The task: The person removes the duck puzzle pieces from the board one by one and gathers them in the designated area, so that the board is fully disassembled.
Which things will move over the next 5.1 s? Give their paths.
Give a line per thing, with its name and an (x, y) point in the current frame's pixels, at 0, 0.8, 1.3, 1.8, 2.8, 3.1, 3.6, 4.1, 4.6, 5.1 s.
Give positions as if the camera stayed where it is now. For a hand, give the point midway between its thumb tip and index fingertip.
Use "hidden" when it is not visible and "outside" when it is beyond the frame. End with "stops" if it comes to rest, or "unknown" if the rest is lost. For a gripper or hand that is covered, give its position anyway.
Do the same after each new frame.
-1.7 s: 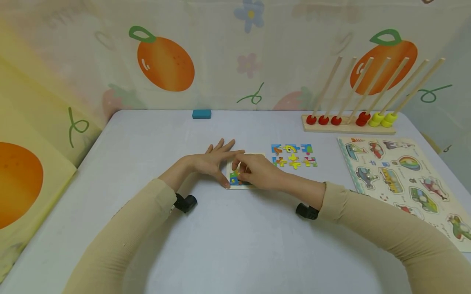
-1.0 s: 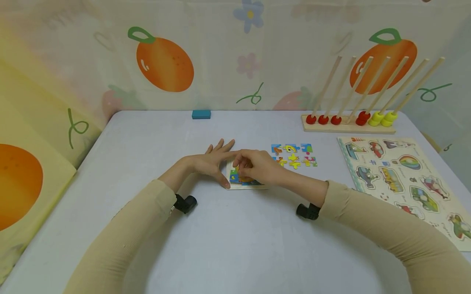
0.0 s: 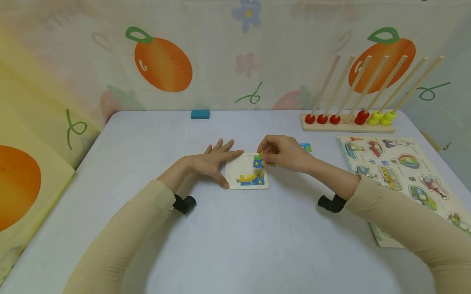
blue and green corner puzzle piece: (258, 162) (277, 171) (278, 175) stops
right hand: (257, 156) (273, 163) (275, 169) (274, 170) (274, 170) (275, 169) (266, 168) (252, 174) (245, 178) (245, 180)

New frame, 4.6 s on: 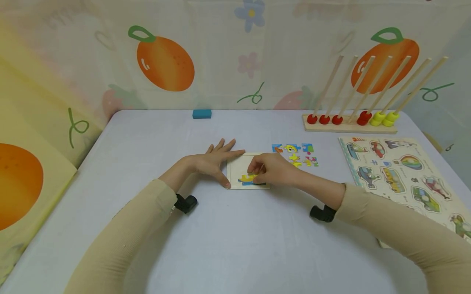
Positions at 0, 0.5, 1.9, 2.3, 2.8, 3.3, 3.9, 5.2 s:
yellow duck belly puzzle piece: (247, 180) (248, 180) (248, 179) (248, 178) (248, 176) (262, 161) (279, 163) (296, 176)
right hand: (247, 178) (246, 180) (246, 179) (247, 179) (248, 174) (263, 160) (278, 161) (294, 174)

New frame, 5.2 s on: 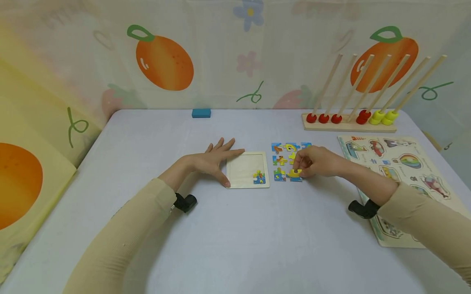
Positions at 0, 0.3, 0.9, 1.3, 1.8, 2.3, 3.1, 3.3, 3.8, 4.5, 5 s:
right hand: (293, 173) (293, 173) (293, 173) (293, 174) (289, 170) (276, 170) (259, 175) (256, 175) (254, 177) stops

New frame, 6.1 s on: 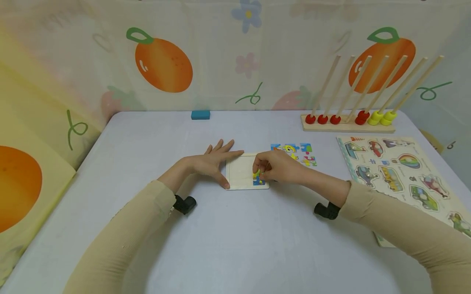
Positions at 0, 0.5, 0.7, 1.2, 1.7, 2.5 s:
blue and yellow corner puzzle piece: (258, 178) (266, 172) (273, 169) (288, 166) (300, 168) (312, 174)
right hand: (253, 176) (262, 167) (269, 165) (285, 164) (298, 165) (306, 169)

